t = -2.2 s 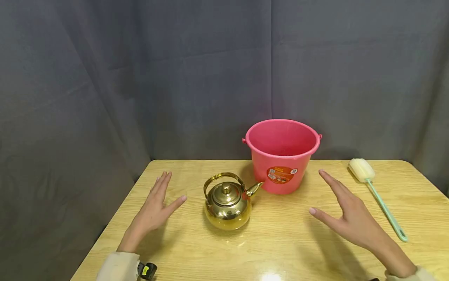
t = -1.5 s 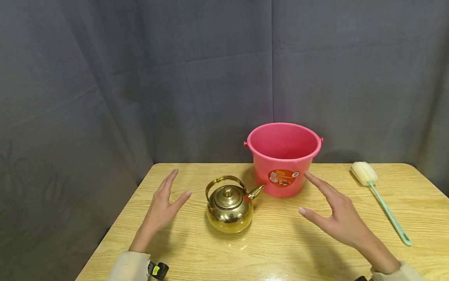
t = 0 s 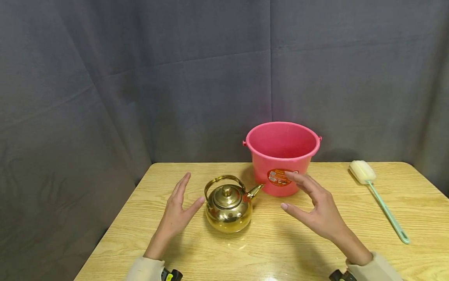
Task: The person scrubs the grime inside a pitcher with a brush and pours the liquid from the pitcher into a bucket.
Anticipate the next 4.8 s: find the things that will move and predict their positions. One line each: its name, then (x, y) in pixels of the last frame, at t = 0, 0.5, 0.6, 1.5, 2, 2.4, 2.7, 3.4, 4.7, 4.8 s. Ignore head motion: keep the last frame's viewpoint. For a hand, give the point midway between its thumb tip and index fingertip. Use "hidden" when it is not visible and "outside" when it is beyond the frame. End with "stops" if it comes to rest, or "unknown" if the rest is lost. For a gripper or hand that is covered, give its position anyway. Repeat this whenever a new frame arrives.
left hand: (199, 182) (200, 183) (200, 183) (211, 190) unknown
right hand: (281, 187) (276, 186) (274, 186) (260, 190) (255, 192) (252, 192) (250, 191) (244, 189) (234, 184) (233, 185)

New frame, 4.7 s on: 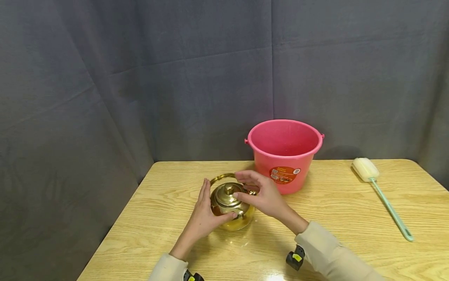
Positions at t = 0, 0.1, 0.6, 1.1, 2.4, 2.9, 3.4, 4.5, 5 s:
gold teapot lid: (229, 194) (229, 194) (229, 194) (229, 194) (229, 195) (229, 194) (229, 192) (239, 194) (249, 196)
right hand: (235, 182) (234, 183) (234, 186) (229, 187) (227, 188) (227, 186) (227, 184) (237, 188) (247, 190)

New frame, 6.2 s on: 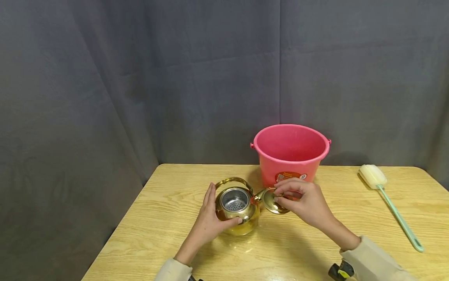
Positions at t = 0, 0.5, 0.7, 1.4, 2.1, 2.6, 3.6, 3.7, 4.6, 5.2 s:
gold teapot lid: (276, 201) (284, 201) (287, 203) (296, 203) (300, 204) (302, 207) (307, 211) stops
right hand: (273, 194) (281, 194) (284, 195) (292, 196) (295, 197) (296, 199) (301, 203) stops

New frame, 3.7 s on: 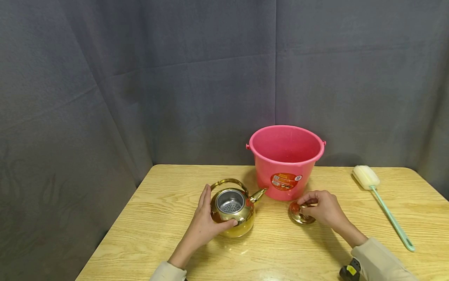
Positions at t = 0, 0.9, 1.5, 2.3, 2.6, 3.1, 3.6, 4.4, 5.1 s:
right hand: (296, 204) (296, 206) (296, 206) (297, 199) (296, 195) (293, 191) (290, 192) (286, 191) (278, 189)

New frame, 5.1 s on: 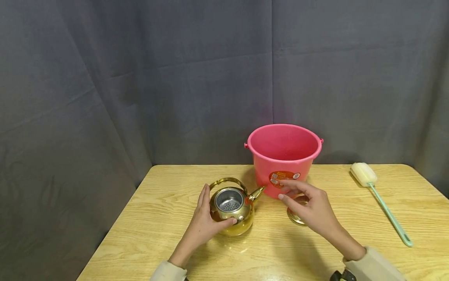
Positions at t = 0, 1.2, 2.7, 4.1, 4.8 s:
right hand: (276, 187) (264, 189) (252, 191) (243, 197) (239, 198)

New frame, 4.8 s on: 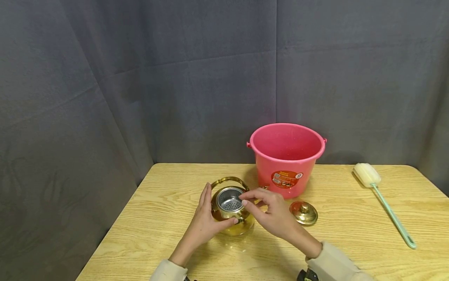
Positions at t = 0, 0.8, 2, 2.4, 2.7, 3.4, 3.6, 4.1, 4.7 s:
right hand: (241, 197) (238, 202) (234, 203) (234, 207) (235, 207) (234, 208) (234, 208) (235, 205) (233, 201)

